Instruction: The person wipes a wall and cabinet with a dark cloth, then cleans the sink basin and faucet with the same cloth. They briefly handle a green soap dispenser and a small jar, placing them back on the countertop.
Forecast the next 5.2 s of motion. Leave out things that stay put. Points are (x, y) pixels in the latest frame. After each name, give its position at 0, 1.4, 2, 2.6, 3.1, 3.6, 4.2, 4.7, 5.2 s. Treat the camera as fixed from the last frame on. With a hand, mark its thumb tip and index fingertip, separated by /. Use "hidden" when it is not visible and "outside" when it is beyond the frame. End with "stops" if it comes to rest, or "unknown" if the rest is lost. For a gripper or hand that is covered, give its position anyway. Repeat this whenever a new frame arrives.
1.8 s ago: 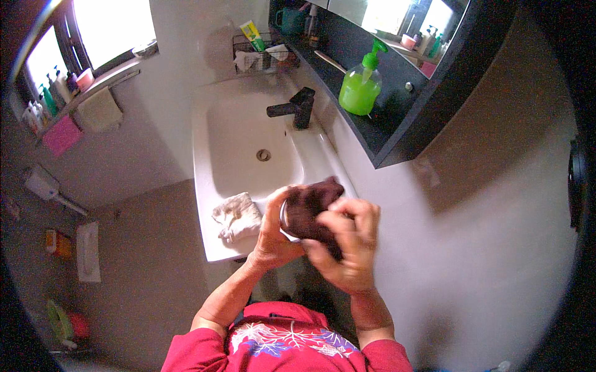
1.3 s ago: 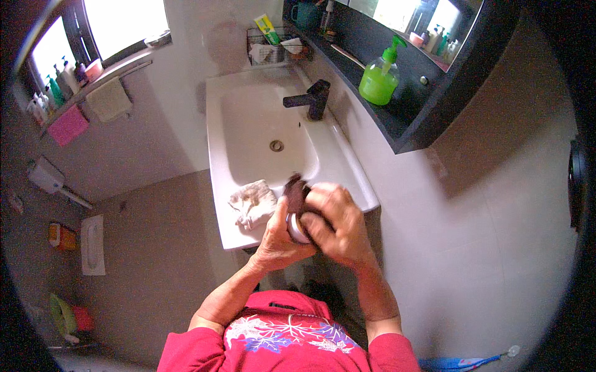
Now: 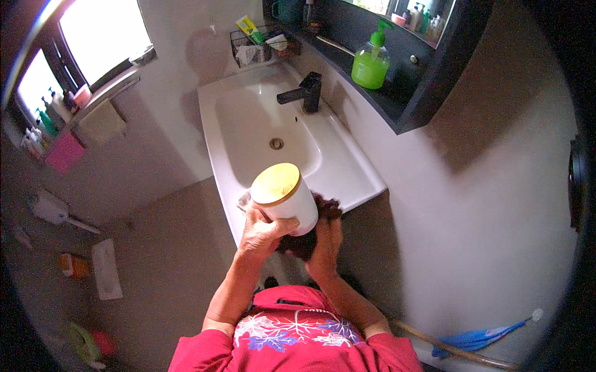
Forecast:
white jar with wooden lid: (286, 199) (265, 213) (254, 199) (277, 211) (274, 191) (280, 214) (257, 212) (278, 245) (257, 212)
dark brown cloth: (312, 228) (298, 218) (284, 208) (297, 189) (302, 206) (310, 215) (300, 236) (305, 236) (287, 212)
left hand: (295, 224)/(291, 187) (290, 247)/(265, 193) (276, 220)/(249, 179) (290, 236)/(274, 175) (277, 213)/(263, 178) (303, 240)/(265, 187) (283, 232)/(244, 191) (296, 276)/(263, 223) (280, 235)/(244, 193)
right hand: (323, 215)/(319, 200) (298, 227)/(302, 190) (282, 207)/(286, 181) (293, 178)/(282, 166) (299, 211)/(302, 187) (306, 183)/(288, 178) (307, 230)/(305, 220) (295, 213)/(282, 205) (285, 216)/(288, 196)

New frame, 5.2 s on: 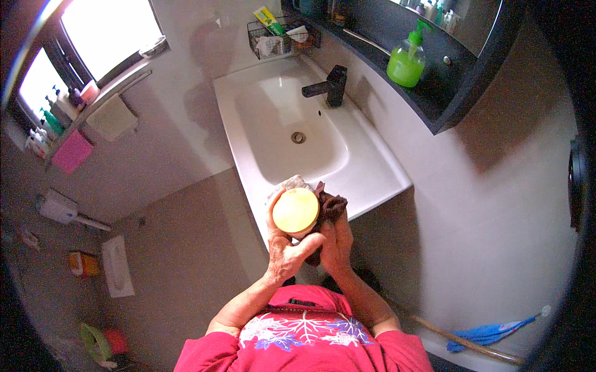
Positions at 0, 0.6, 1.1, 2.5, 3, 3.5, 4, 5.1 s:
white jar with wooden lid: (296, 212) (284, 222) (264, 203) (274, 257) (268, 226) (273, 226) (289, 205) (422, 85)
dark brown cloth: (327, 212) (309, 226) (295, 249) (292, 225) (294, 245) (303, 202) (310, 246) (377, 252)
left hand: (322, 236)/(281, 192) (305, 252)/(276, 188) (263, 219)/(240, 173) (268, 242)/(262, 218) (279, 243)/(243, 188) (298, 251)/(263, 194) (301, 216)/(270, 176) (437, 99)/(404, 58)
right hand: (326, 216)/(327, 195) (304, 187)/(287, 194) (292, 242)/(289, 232) (304, 214)/(276, 211) (308, 226)/(282, 222) (298, 226)/(299, 206) (314, 230)/(300, 232) (378, 247)/(373, 240)

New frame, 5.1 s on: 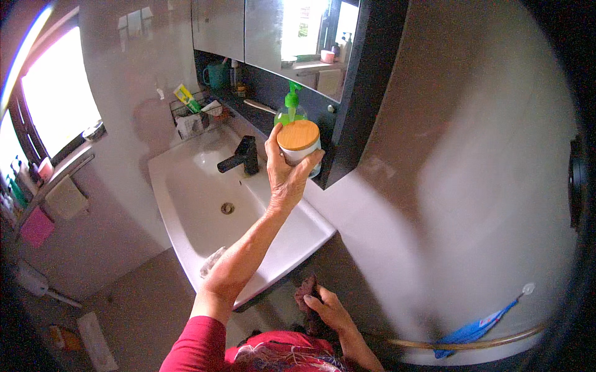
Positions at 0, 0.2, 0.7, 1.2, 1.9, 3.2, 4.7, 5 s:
white jar with wooden lid: (302, 146) (307, 142) (320, 136) (324, 144) stops
dark brown cloth: (308, 301) (316, 303) (324, 305) (346, 271) (323, 133) (319, 228) (300, 221) (282, 194)
folded white cloth: (212, 261) (212, 261) (212, 261) (212, 261) (212, 261) (212, 261) (220, 253) (223, 247)
left hand: (319, 154)/(282, 124) (329, 151)/(290, 123) (323, 142)/(301, 120) (340, 244)/(310, 204) (329, 148)/(315, 131) (319, 227)/(314, 218) (251, 282)/(238, 261) (251, 284)/(238, 261)
right hand: (306, 298)/(304, 292) (314, 299)/(312, 294) (320, 296)/(315, 293) (345, 266)/(340, 261) (359, 256)/(360, 234) (346, 264)/(345, 257) (301, 238)/(302, 224) (279, 206)/(280, 193)

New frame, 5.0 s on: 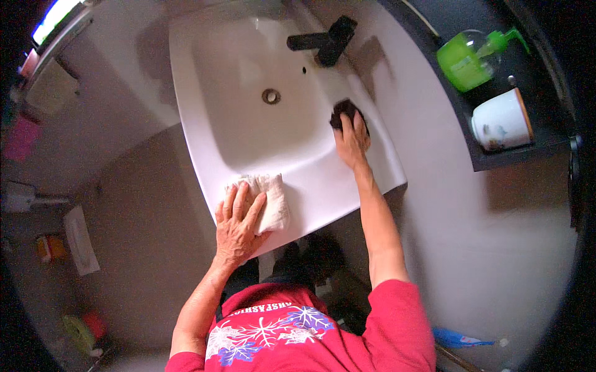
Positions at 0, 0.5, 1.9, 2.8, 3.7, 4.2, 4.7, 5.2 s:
dark brown cloth: (346, 115) (359, 110) (295, 168) (304, 136) (330, 171) (332, 99) (397, 87) (419, 74)
folded white cloth: (260, 202) (264, 202) (189, 224) (189, 230) (197, 115) hidden hidden hidden
left hand: (269, 232)/(262, 197) (266, 221)/(259, 193) (180, 233)/(181, 222) (182, 236)/(180, 228) (195, 124)/(190, 112) unknown
right hand: (337, 129)/(343, 114) (363, 128)/(364, 114) (295, 190)/(289, 173) (306, 143)/(312, 140) (328, 181)/(340, 166) (329, 104)/(330, 93) (396, 86)/(409, 87) (419, 85)/(431, 81)

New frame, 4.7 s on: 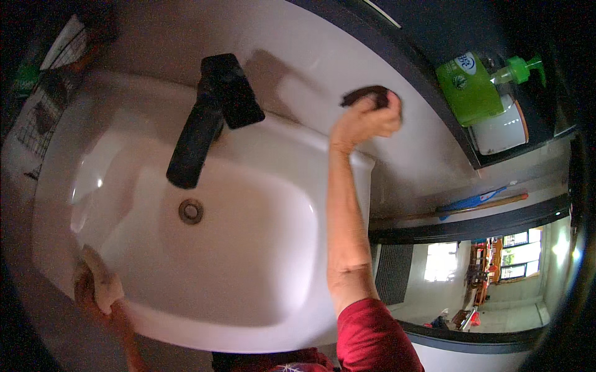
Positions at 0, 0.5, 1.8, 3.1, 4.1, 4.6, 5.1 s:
dark brown cloth: (369, 97) (398, 67) (344, 136) (275, 130) (330, 239) (336, 216) (329, 178)
right hand: (368, 97)/(390, 94) (399, 85)/(423, 79) (344, 139)/(345, 131) (270, 151)/(275, 125) (332, 262)/(334, 250) (337, 223)/(343, 218) (323, 194)/(323, 178)

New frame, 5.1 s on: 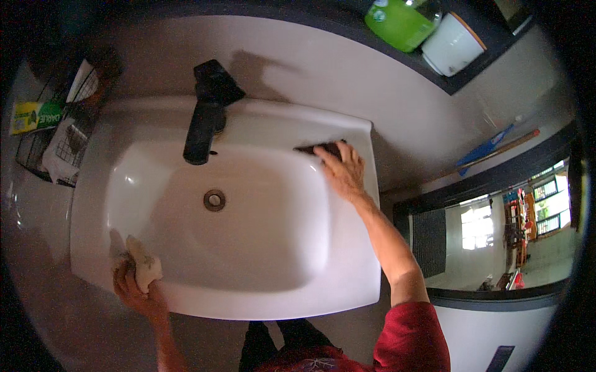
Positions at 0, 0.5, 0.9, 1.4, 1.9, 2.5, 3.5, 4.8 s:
dark brown cloth: (326, 151) (339, 270) (349, 170) (341, 287) (242, 304) (108, 261) hidden (78, 245)
folded white cloth: (142, 265) (173, 255) (304, 160) (343, 151) stops
left hand: (149, 274)/(129, 262) (177, 266)/(169, 252) (291, 176)/(299, 158) (355, 186)/(350, 146) (146, 258)/(137, 249) (98, 282)/(90, 274) (123, 259)/(100, 255) (93, 260)/(78, 257)
right hand: (324, 167)/(319, 152) (339, 285)/(330, 274) (346, 191)/(344, 176) (341, 302)/(333, 296) (255, 313)/(236, 309) (113, 278)/(100, 266) (112, 151)/(112, 128) (94, 260)/(83, 253)

